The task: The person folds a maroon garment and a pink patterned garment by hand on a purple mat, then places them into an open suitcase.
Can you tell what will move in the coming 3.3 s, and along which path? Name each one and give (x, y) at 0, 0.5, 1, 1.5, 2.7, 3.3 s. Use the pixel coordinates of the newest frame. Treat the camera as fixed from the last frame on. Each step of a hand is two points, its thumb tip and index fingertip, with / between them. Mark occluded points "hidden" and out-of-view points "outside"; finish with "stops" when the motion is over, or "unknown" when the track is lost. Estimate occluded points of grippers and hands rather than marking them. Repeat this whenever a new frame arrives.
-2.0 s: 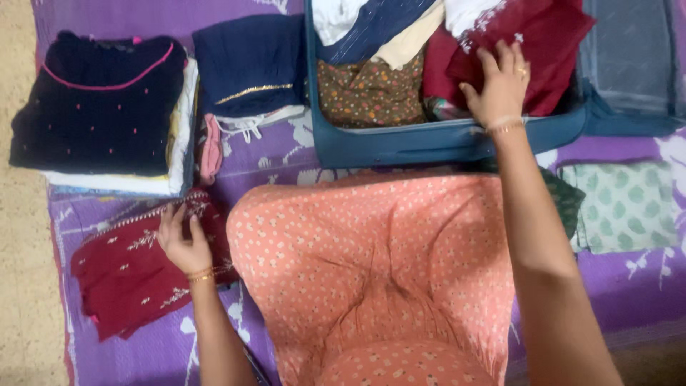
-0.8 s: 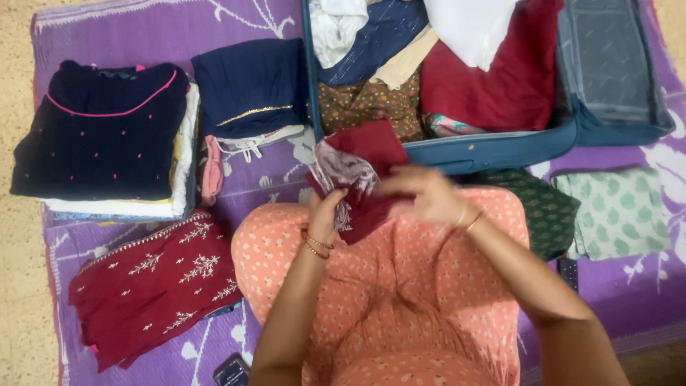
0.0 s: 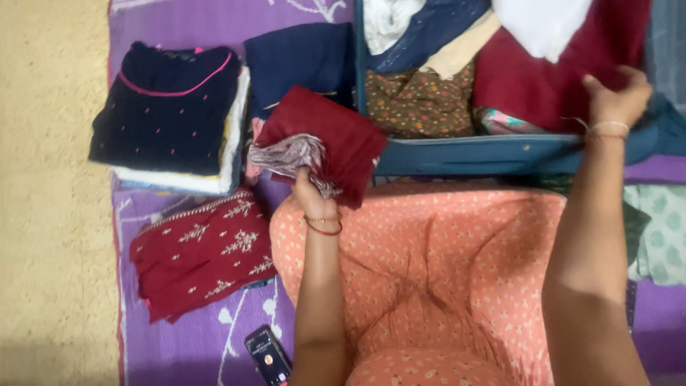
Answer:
maroon scarf with white lace trim: (319, 145) (296, 123) (291, 146) stops
plain maroon garment: (557, 77) (569, 66) (550, 85) (360, 223) (449, 246) (423, 243)
left hand: (308, 165)/(305, 152) (281, 130)/(272, 121) (339, 162)/(359, 150) (359, 206)/(375, 195) (410, 221)/(437, 219) (386, 219)/(415, 214)
right hand: (587, 81)/(622, 64) (606, 60)/(614, 55) (504, 145)/(524, 130) (379, 301)/(371, 293) (467, 276)/(468, 240) (454, 267)/(469, 230)

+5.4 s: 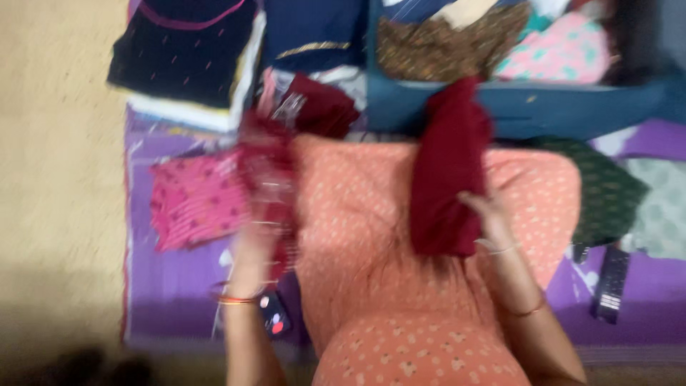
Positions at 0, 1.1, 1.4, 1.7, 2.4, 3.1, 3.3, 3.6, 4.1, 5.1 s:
plain maroon garment: (450, 169) (465, 159) (464, 160) (467, 156) (331, 203) (309, 206) (297, 222) (314, 216) (320, 189) (363, 167)
maroon top with white embroidery: (268, 193) (342, 211) (343, 212) (336, 218) (415, 311) (421, 310) (427, 309) (425, 303) (418, 304) (309, 202)
left hand: (279, 225)/(273, 222) (321, 206)/(298, 199) (337, 191)/(319, 187) (340, 220)/(331, 207) (391, 368)/(405, 318) outside/(423, 338) (404, 385)/(421, 335) (394, 381)/(417, 328) (341, 318)/(357, 275) (255, 209)/(273, 207)
right hand: (463, 195)/(464, 171) (472, 184)/(477, 153) (471, 186)/(475, 155) (479, 182)/(477, 154) (361, 220)/(357, 197) (328, 223)/(334, 179) (328, 224)/(334, 177) (349, 207)/(336, 167) (352, 182)/(340, 132) (380, 202)/(377, 168)

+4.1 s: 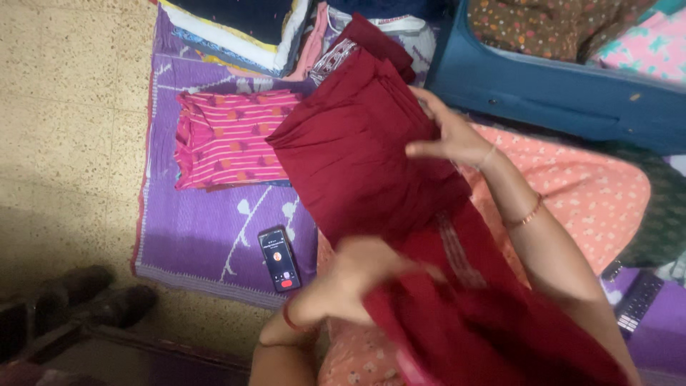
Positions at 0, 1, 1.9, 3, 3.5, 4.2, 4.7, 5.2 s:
maroon scarf with white lace trim: (367, 45) (367, 45) (367, 45) (406, 13) outside (652, 127) (395, 154) (424, 141)
plain maroon garment: (364, 150) (416, 134) (425, 173) (437, 185) (423, 159) (394, 107) (385, 101) (385, 101)
maroon top with white embroidery: (482, 311) (350, 163) (353, 185) (362, 195) (222, 123) (372, 177) (244, 221) (357, 186)
left hand: (386, 304)/(409, 260) (290, 158)/(305, 158) (300, 171)/(306, 172) (312, 193)/(316, 174) (229, 208)/(208, 170) (434, 195)/(423, 179) (143, 320)/(200, 255) (421, 252)/(420, 229)
right hand: (408, 152)/(408, 90) (432, 179)/(437, 141) (391, 91)/(388, 72) (418, 44)/(428, 21) outside outside (371, 223)/(380, 208) (361, 206)/(358, 169)

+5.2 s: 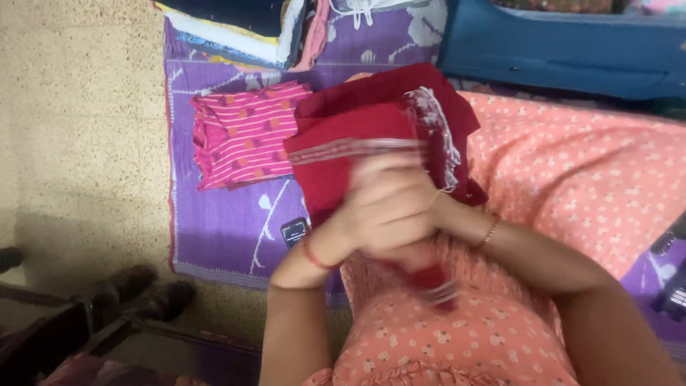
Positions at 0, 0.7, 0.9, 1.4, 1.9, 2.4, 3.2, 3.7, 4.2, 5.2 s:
maroon top with white embroidery: (354, 182) (379, 161) (382, 163) (388, 167) (377, 169) (429, 196) (520, 201) (503, 192) (358, 130) (238, 151)
left hand: (425, 243)/(422, 219) (467, 157)/(461, 126) (465, 121)/(488, 113) (329, 127)/(316, 124) (318, 130)/(308, 134) (372, 208)/(396, 160) (440, 199)/(447, 181) (415, 221)/(452, 206) (308, 160)/(337, 133) (222, 185)/(226, 166)
right hand: (369, 200)/(361, 163) (416, 264)/(406, 247) (389, 215)/(397, 167) (380, 202)/(387, 150) (377, 200)/(398, 138) (449, 186)/(446, 157) (516, 223)/(508, 204) (503, 221)/(493, 209) (473, 173)/(464, 164) (466, 164)/(457, 156)

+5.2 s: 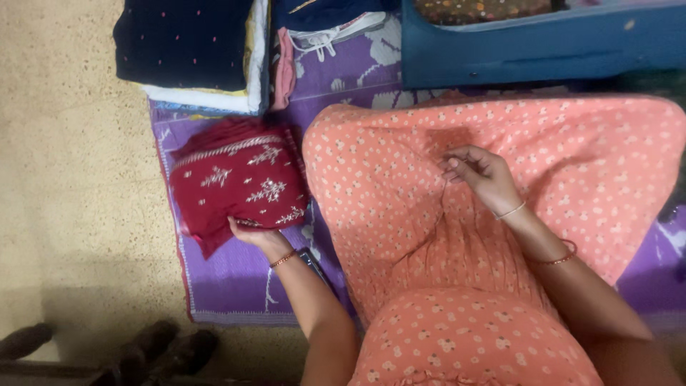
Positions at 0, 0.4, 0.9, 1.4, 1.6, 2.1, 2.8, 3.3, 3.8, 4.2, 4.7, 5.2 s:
maroon top with white embroidery: (238, 184) (241, 180) (247, 196) stops
left hand: (229, 218)/(230, 199) (216, 223)/(205, 257) (248, 139)/(219, 137) (249, 145)/(220, 144) (246, 148)/(221, 144) (489, 67)/(492, 27) (509, 64)/(506, 33) (518, 55)/(500, 53) (512, 52)/(490, 65) (504, 64)/(502, 45) (500, 62)/(501, 38) (540, 23)/outside
right hand: (455, 162)/(445, 155) (458, 160)/(449, 152) (459, 161)/(452, 152) (486, 147)/(479, 137) (564, 104)/(559, 97) (640, 65)/(677, 27) (647, 39)/(685, 32) (638, 67)/(674, 64) (631, 85)/(669, 79) (647, 50)/(681, 38) (643, 46)/(677, 26) (602, 14)/outside

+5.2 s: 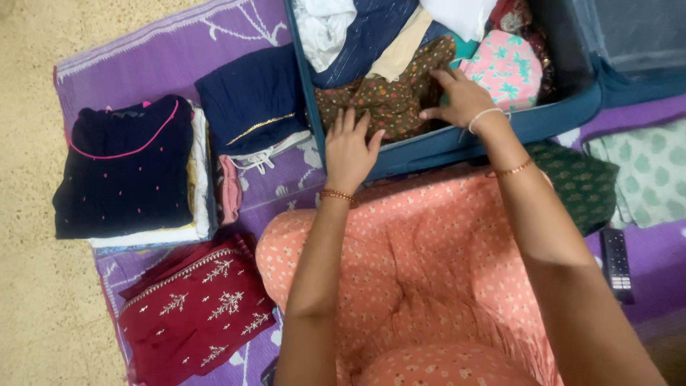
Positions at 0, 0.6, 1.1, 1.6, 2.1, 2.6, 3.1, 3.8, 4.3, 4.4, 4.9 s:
pink garment with teal palm print: (499, 73) (482, 77) (516, 48) (432, 121) (421, 128) (445, 140) (446, 145) (435, 140) (453, 141) (452, 144) (444, 151)
left hand: (381, 131)/(366, 113) (373, 131)/(361, 137) (366, 135)/(367, 128) (392, 158)/(381, 127) (379, 159)/(372, 124) (396, 162)/(364, 128) (390, 159)/(358, 125) (373, 151)/(337, 120) (408, 161)/(394, 133) (399, 156)/(375, 126) (470, 250)/(486, 226)
right hand: (423, 117)/(434, 69) (462, 114)/(478, 53) (556, 45)/(550, 18) (459, 153)/(451, 144) (390, 203)/(408, 153) (517, 167)/(488, 132) (516, 139)/(508, 130) (550, 195)/(491, 191) (455, 177)/(452, 149) (457, 179)/(454, 151) (522, 193)/(472, 164)

